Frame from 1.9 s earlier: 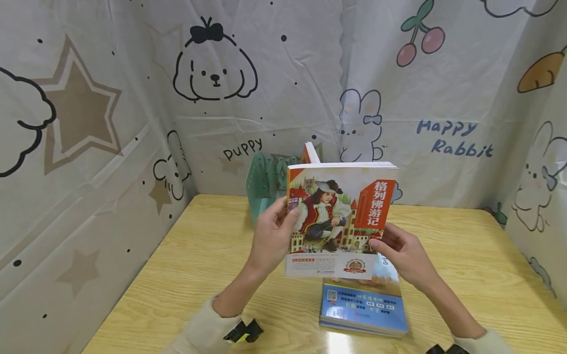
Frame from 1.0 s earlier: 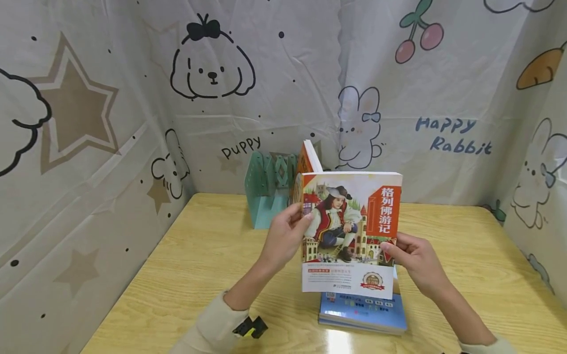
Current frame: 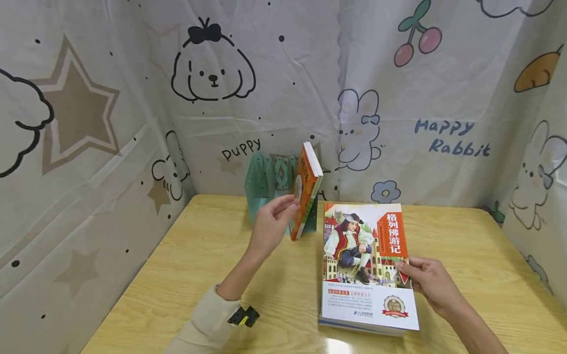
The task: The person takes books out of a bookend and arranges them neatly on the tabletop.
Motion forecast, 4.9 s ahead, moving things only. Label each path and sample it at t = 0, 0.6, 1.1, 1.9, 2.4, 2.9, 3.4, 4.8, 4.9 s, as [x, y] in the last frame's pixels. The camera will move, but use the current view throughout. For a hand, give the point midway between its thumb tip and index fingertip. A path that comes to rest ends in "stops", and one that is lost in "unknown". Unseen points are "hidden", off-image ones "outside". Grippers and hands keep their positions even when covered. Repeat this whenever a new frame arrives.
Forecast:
white and red book with a man in a hat on the cover: [366, 263] [366, 269] [365, 270] [368, 269] [370, 276] stops
orange book with a round cover picture: [305, 189] [305, 189] [305, 189] [306, 185] [300, 181] [288, 182] [291, 184] [348, 219] [348, 220]
left hand: [291, 200] [290, 199] [291, 201] [301, 185] [293, 187] [269, 180] [260, 173] [304, 190] [305, 191]
right hand: [383, 257] [384, 265] [379, 266] [384, 270] [388, 269] [402, 252] [393, 243] [368, 233] [370, 235]

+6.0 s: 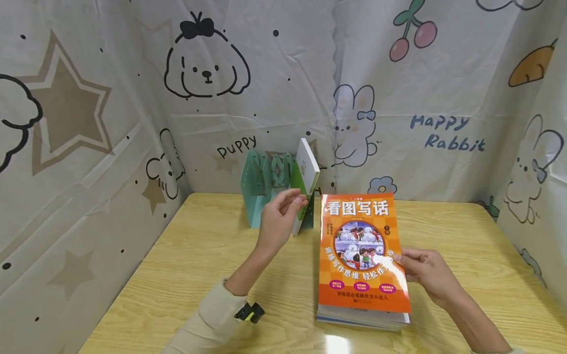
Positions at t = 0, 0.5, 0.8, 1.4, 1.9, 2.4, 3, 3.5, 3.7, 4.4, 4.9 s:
orange book with a round cover picture: [361, 250] [362, 257] [363, 261] [360, 265] stops
green and white JINGDIAN book: [306, 179] [306, 179] [306, 179] [306, 179] [306, 178] [305, 177] [294, 180] [293, 176] [292, 175] [307, 186] [342, 207]
left hand: [295, 194] [293, 194] [293, 195] [294, 191] [301, 191] [297, 195] [281, 197] [273, 186] [269, 186] [275, 192] [299, 203]
right hand: [381, 251] [382, 258] [381, 262] [379, 266] [380, 270] [383, 272] [391, 256] [388, 244] [385, 239] [371, 225] [358, 222]

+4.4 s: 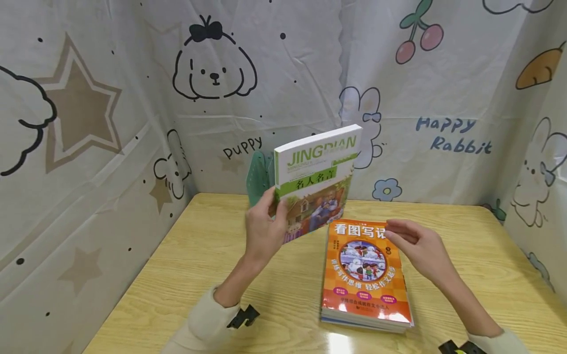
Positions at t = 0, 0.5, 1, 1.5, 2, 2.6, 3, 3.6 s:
green and white JINGDIAN book: [315, 185] [349, 206] [358, 212] [363, 231] [371, 246] [374, 256] [370, 262] [369, 262]
left hand: [281, 192] [304, 203] [313, 205] [319, 220] [307, 209] [305, 208] [299, 208] [300, 210]
right hand: [376, 226] [363, 223] [377, 233] [383, 248] [392, 259] [389, 263] [387, 265] [384, 270]

